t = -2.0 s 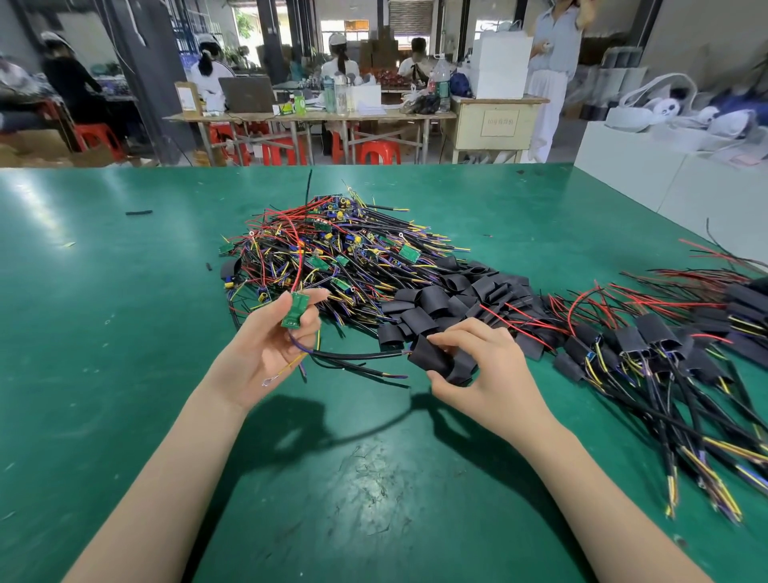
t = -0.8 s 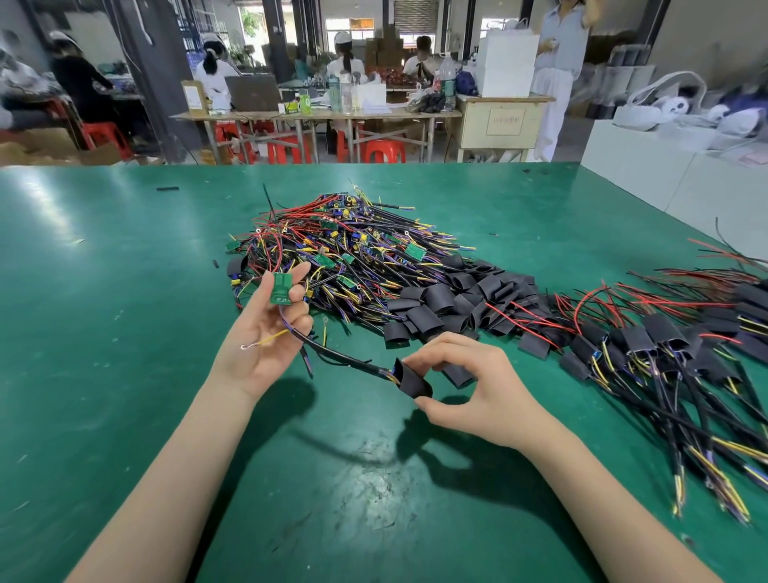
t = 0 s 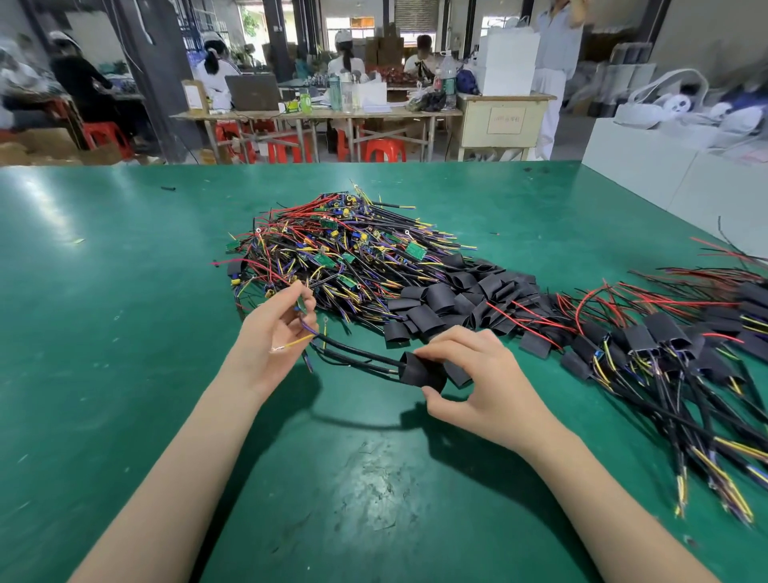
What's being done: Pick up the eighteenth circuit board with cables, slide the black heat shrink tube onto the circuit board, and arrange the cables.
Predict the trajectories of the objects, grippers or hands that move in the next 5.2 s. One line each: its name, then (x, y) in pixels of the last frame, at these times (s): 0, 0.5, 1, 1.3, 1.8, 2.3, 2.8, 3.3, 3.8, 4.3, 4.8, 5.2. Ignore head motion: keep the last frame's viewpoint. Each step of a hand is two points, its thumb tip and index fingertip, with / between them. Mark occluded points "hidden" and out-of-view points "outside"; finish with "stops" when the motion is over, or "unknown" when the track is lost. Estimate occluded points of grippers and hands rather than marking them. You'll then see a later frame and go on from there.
small circuit board with cables: (299, 305) (322, 305) (325, 312) (334, 306) (367, 331) (389, 342) (397, 349) (398, 353) (397, 354) (395, 366) (397, 367) (398, 371)
black heat shrink tube: (422, 371) (437, 354) (446, 355) (453, 349) (428, 355) (433, 354) (431, 363) (436, 366) (432, 364) (424, 374) stops
left hand: (301, 284)/(311, 293) (315, 291)/(337, 290) (318, 301)/(339, 297) (323, 307)/(330, 302) (381, 341)/(379, 334) (373, 336)/(396, 333) (383, 351)/(383, 348) (383, 354)/(385, 347) (384, 354)/(386, 352) (386, 366)/(384, 358) stops
right hand: (425, 388)/(416, 355) (439, 369)/(433, 342) (448, 373)/(444, 344) (457, 366)/(452, 334) (428, 369)/(425, 333) (434, 369)/(430, 334) (431, 379)/(423, 345) (437, 382)/(428, 352) (435, 380)/(425, 348) (427, 391)/(414, 361) (413, 395)/(411, 362) (414, 401)/(409, 365)

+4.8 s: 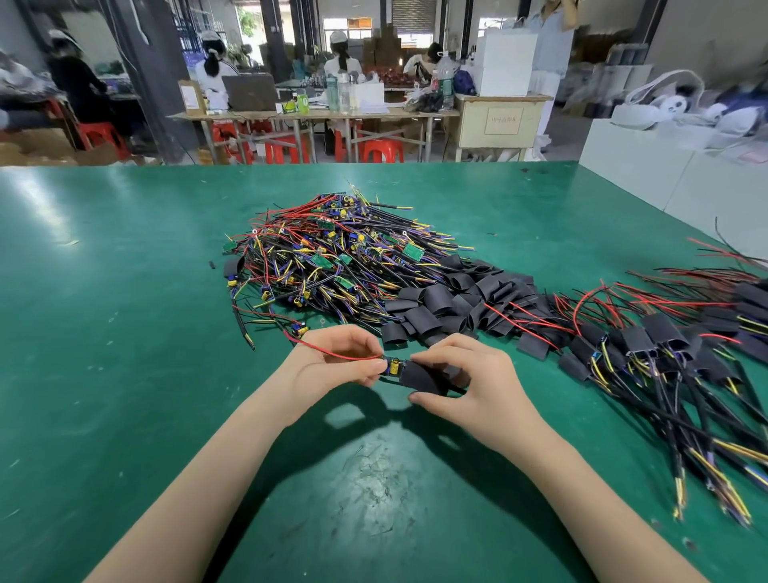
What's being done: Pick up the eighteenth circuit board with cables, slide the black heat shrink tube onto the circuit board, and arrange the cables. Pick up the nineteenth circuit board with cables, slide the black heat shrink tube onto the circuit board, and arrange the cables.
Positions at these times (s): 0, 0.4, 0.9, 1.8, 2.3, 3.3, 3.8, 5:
small circuit board with cables: (395, 369) (396, 373) (398, 374) (411, 386) (413, 380) hidden hidden hidden
black heat shrink tube: (424, 377) (422, 382) (425, 380) (420, 387) (420, 381) (620, 333) stops
left hand: (382, 369)/(379, 360) (382, 372)/(380, 366) (385, 375)/(381, 364) (391, 387)/(391, 376) (388, 373)/(388, 371) (373, 355)/(383, 354) (323, 318)/(324, 294) (312, 243)/(312, 241)
right hand: (411, 398)/(408, 364) (411, 403)/(407, 367) (411, 400)/(411, 370) (399, 407)/(397, 377) (401, 401)/(403, 371) (517, 335)/(527, 312) (457, 371)/(456, 353) (450, 360)/(464, 364)

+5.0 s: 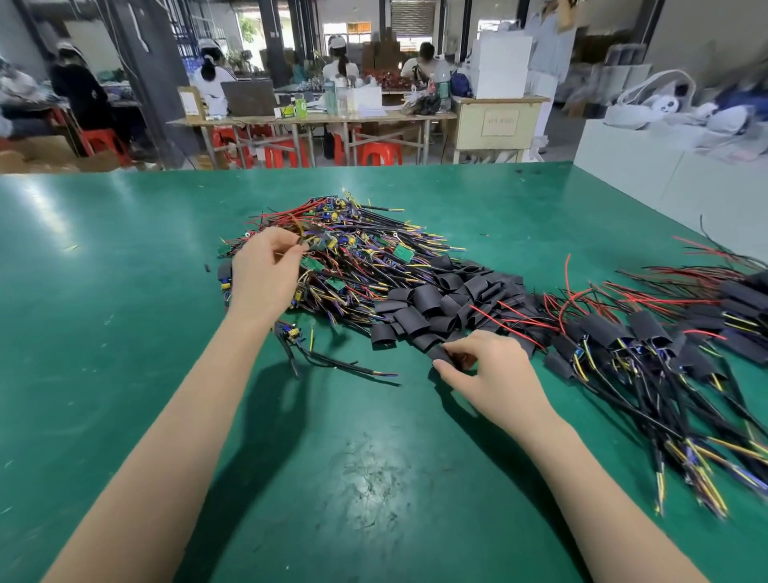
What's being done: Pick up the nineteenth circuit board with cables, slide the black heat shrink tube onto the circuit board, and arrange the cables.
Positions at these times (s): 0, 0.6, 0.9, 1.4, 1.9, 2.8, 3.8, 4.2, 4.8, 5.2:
small circuit board with cables: hidden hidden hidden (301, 334) (296, 331) (287, 326) (271, 286) (280, 286) (280, 290) (287, 290)
black heat shrink tube: (442, 355) (445, 352) (447, 348) (462, 335) (483, 327) (483, 333) (424, 368) (425, 364) stops
small circuit board with cables: hidden (327, 334) (329, 338) (352, 325) (317, 285) (344, 315) (353, 325) stops
left hand: (300, 245)/(301, 243) (321, 343)/(323, 324) (333, 342)/(324, 333) (347, 337)/(349, 319) (309, 295)/(315, 290) (333, 321)/(335, 305) (290, 289)/(279, 291) (300, 291)/(290, 288) (301, 295)/(289, 292) (306, 296)/(296, 293)
right hand: (436, 359)/(450, 362) (441, 359)/(449, 353) (440, 357)/(445, 344) (459, 345)/(460, 327) (484, 336)/(483, 321) (482, 341)/(480, 323) (428, 380)/(420, 365) (426, 377)/(423, 357) (421, 376)/(415, 356) (421, 373)/(419, 353)

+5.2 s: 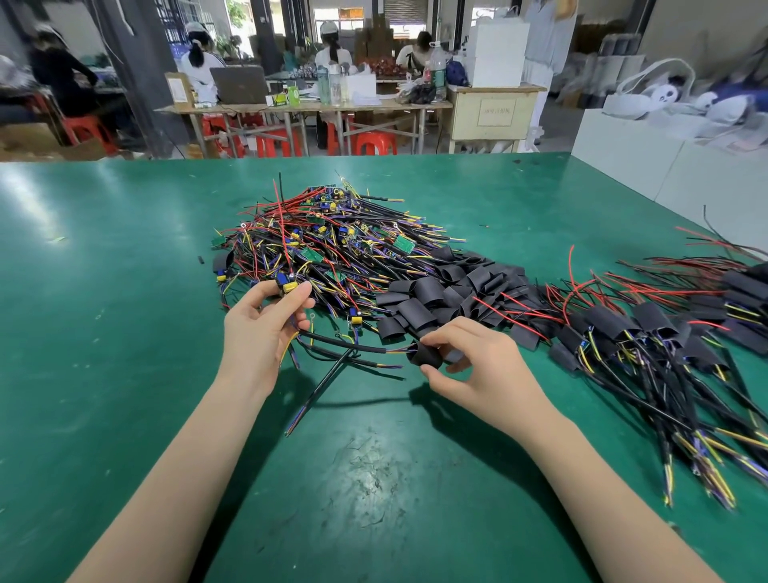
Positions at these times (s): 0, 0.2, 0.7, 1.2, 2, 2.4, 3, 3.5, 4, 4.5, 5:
small circuit board with cables: (287, 282) (288, 283) (302, 289) (336, 311) (364, 319) (373, 326) (369, 336) (379, 340) (383, 343) (383, 346) (390, 347)
black heat shrink tube: (425, 355) (426, 353) (419, 364) (420, 366) (420, 344) (432, 336) (425, 344) (415, 352) stops
left hand: (306, 289)/(296, 286) (308, 290)/(298, 287) (321, 297)/(316, 294) (341, 298)/(341, 300) (359, 309)/(356, 312) (384, 336)/(387, 323) (397, 346)/(388, 335) (390, 346)/(388, 336) (393, 354)/(394, 339) (389, 360)/(387, 344) (387, 355)/(390, 335)
right hand: (426, 366)/(423, 346) (427, 365)/(424, 345) (421, 374)/(419, 355) (421, 374)/(424, 359) (416, 356)/(415, 328) (427, 345)/(428, 325) (421, 356)/(421, 335) (411, 365)/(410, 334) (410, 371)/(406, 339) (410, 371)/(409, 340) (409, 371)/(404, 331)

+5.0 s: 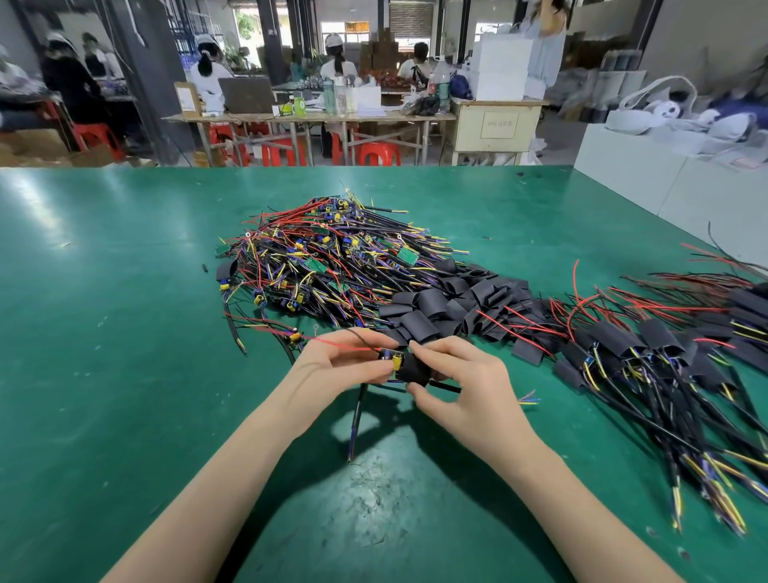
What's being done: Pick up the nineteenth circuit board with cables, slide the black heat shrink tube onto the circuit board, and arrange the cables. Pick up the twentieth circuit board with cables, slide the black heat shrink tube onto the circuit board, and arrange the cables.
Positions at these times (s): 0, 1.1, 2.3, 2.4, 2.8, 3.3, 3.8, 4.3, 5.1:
small circuit board with cables: (394, 361) (397, 372) (399, 364) (399, 361) (407, 370) (407, 371) (407, 355) hidden hidden
black heat shrink tube: (415, 367) (419, 379) (416, 366) (416, 364) (411, 370) (416, 370) (413, 357) (494, 351) (609, 343)
left hand: (390, 369)/(394, 349) (386, 375)/(386, 372) (387, 369)/(389, 354) (383, 365)/(387, 350) (392, 374)/(386, 367) (392, 380)/(396, 366) (388, 366)/(397, 356) (377, 342)/(398, 358) (305, 267)/(318, 252)
right hand: (412, 386)/(407, 345) (408, 394)/(401, 360) (411, 385)/(412, 352) (411, 382)/(415, 349) (406, 384)/(409, 355) (402, 381)/(401, 348) (419, 360)/(418, 323) (612, 329)/(651, 330) (451, 377)/(461, 364)

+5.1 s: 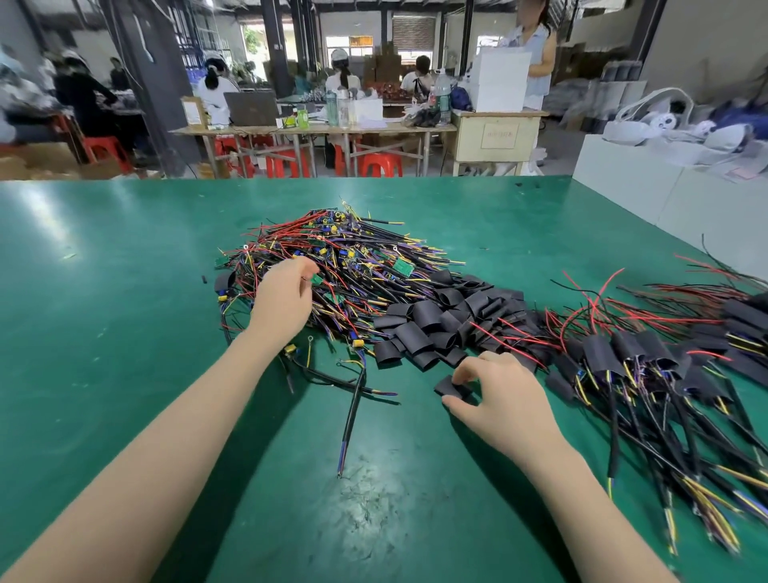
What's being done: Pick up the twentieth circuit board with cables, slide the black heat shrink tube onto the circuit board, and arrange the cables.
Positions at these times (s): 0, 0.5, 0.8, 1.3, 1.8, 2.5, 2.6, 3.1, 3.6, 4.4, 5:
small circuit board with cables: hidden hidden hidden (291, 228) (269, 286) (281, 296) (283, 296) (285, 295) (286, 297) (372, 354) (383, 345)
black heat shrink tube: (451, 388) (450, 387) (457, 386) (460, 389) (455, 379) (424, 389) (424, 390) (424, 381) (431, 377) (427, 389) (431, 368)
left hand: (300, 279)/(313, 264) (293, 287)/(319, 262) (303, 279)/(323, 259) (300, 227)/(297, 220) (267, 283)/(281, 272) (279, 292)/(296, 282) (280, 292)/(297, 282) (281, 292)/(299, 280) (284, 294)/(305, 284) (366, 366)/(370, 342) (375, 358)/(371, 338)
right hand: (443, 389)/(453, 375) (444, 390)/(454, 376) (450, 391)/(459, 374) (449, 395)/(465, 382) (452, 390)/(454, 374) (431, 402)/(426, 388) (430, 402)/(425, 388) (429, 396)/(429, 380) (432, 391)/(435, 373) (426, 401)/(431, 382) (433, 378)/(429, 360)

